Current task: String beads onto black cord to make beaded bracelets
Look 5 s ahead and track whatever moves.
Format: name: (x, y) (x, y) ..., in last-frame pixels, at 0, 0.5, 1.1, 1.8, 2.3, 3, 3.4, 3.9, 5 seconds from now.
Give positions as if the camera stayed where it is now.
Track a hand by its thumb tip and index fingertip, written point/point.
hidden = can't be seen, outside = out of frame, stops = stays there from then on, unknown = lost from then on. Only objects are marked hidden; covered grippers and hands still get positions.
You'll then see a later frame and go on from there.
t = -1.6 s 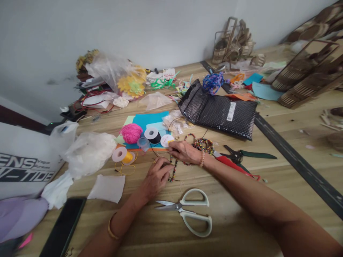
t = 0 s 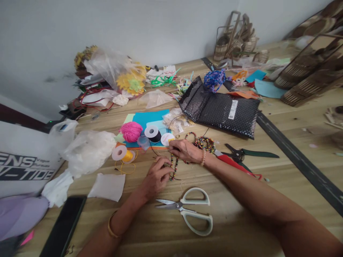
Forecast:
left hand: (167, 171)/(176, 173) (167, 171)/(176, 174) (168, 173)/(176, 177) (166, 173)/(175, 179) (167, 175)/(175, 181) (171, 179)/(175, 182) (172, 179)/(175, 180) (169, 176)/(171, 178) (169, 173)/(171, 177)

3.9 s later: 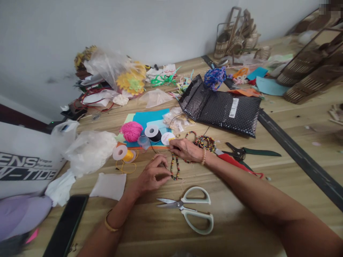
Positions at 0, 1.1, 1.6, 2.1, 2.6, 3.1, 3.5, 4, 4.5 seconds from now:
left hand: (170, 176)/(172, 177) (169, 172)/(171, 176) (170, 173)/(172, 176) (170, 171)/(172, 173) (170, 170)/(173, 172) (170, 169)/(175, 168) (170, 169)/(174, 169) (169, 168)/(173, 166) (169, 167)/(174, 166)

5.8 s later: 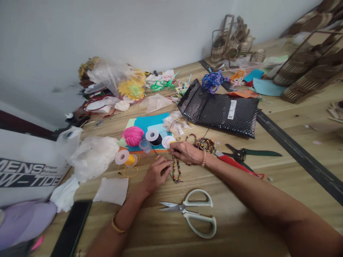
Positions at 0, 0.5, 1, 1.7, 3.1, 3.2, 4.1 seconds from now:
black cord strung with multicolored beads: (177, 171) (177, 171) (177, 171) (177, 172) (171, 174) (170, 174) (166, 174)
left hand: (170, 167)/(176, 164) (170, 166)/(176, 163) (171, 165)/(176, 162) (170, 164)/(175, 160) (170, 163)/(166, 163) stops
right hand: (172, 153)/(173, 155) (172, 153)/(173, 155) (172, 153)/(174, 155) (173, 153)/(174, 155) (163, 160)/(168, 159) (162, 160)/(168, 160) (162, 155)/(167, 156)

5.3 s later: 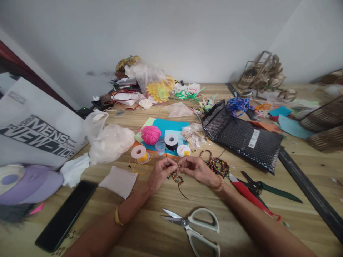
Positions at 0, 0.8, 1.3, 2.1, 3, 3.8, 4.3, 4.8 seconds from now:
left hand: (178, 168)/(176, 169) (174, 165)/(172, 166) (174, 165)/(172, 165) (175, 167)/(173, 166) (176, 167)/(174, 167) (185, 162)/(183, 166) (183, 160)/(180, 163) (185, 164)/(183, 164)
right hand: (178, 170)/(178, 169) (183, 172)/(183, 174) (180, 173)/(177, 169) (183, 158)/(184, 165) (186, 163)/(190, 165) (181, 169)/(180, 170) (182, 168)/(182, 171) (184, 167)/(184, 170)

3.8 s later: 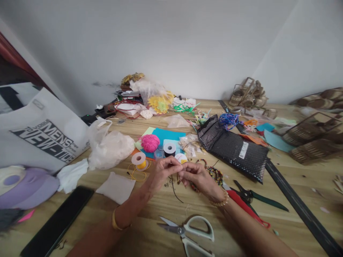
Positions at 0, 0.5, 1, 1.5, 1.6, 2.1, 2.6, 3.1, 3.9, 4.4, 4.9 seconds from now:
left hand: (182, 168)/(181, 171) (181, 166)/(178, 169) (182, 170)/(180, 170) (180, 166)/(177, 168) (180, 166)/(177, 167) (181, 168)/(179, 170) (184, 171)/(181, 173) (187, 175)/(185, 178) (184, 170)/(183, 173) stops
right hand: (179, 173)/(178, 175) (180, 173)/(180, 176) (182, 172)/(182, 175) (180, 172)/(180, 170) (180, 172)/(181, 172) (180, 172)/(180, 173) (179, 174)/(181, 176) (183, 166)/(184, 172) (184, 166)/(184, 171) (183, 164)/(184, 169) (186, 161)/(187, 165)

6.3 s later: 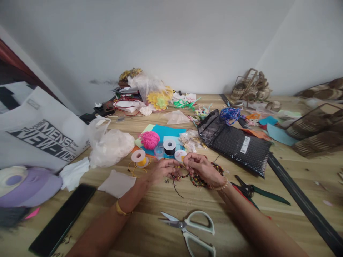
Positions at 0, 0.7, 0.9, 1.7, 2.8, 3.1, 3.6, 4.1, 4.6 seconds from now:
right hand: (185, 162)/(186, 165) (181, 167)/(182, 171) (181, 167)/(181, 172) (181, 164)/(182, 166) (181, 163)/(183, 168) (185, 159)/(186, 163) (181, 167)/(179, 166) (180, 169)/(176, 165) (181, 166)/(179, 166)

